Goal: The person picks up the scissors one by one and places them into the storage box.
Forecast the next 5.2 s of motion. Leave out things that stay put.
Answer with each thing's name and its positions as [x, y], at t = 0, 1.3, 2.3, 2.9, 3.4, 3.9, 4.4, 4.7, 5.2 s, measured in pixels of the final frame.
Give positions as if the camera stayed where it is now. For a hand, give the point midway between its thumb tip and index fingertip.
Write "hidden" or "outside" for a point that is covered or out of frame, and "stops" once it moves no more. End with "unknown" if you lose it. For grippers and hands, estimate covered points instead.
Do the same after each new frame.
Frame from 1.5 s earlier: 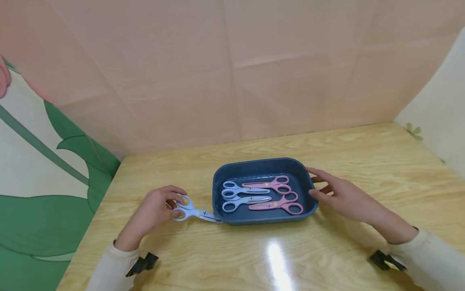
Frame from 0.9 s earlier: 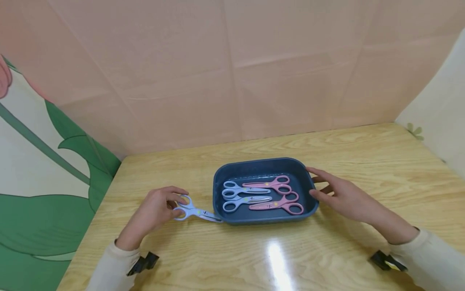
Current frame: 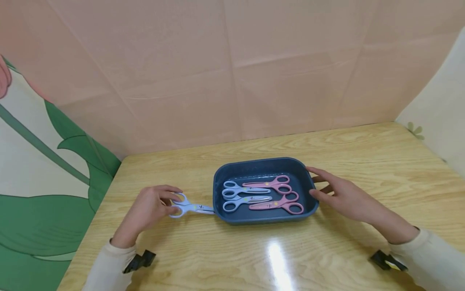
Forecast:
light blue scissors: [192, 208] [186, 198] [184, 193] [187, 192] [197, 197] [207, 198] [212, 199] [220, 202] [218, 204]
left hand: [190, 207] [182, 199] [178, 194] [179, 196] [190, 199] [202, 198] [208, 199] [215, 201] [214, 203]

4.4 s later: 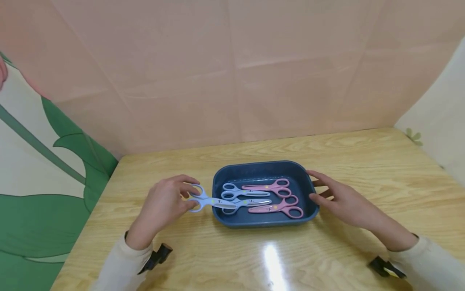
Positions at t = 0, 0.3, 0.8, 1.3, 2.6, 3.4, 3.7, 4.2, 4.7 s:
light blue scissors: [211, 201] [220, 205] [218, 206] [220, 207] [230, 206] [238, 207] [240, 206] stops
left hand: [207, 201] [215, 203] [213, 205] [216, 205] [225, 205] [234, 207] stops

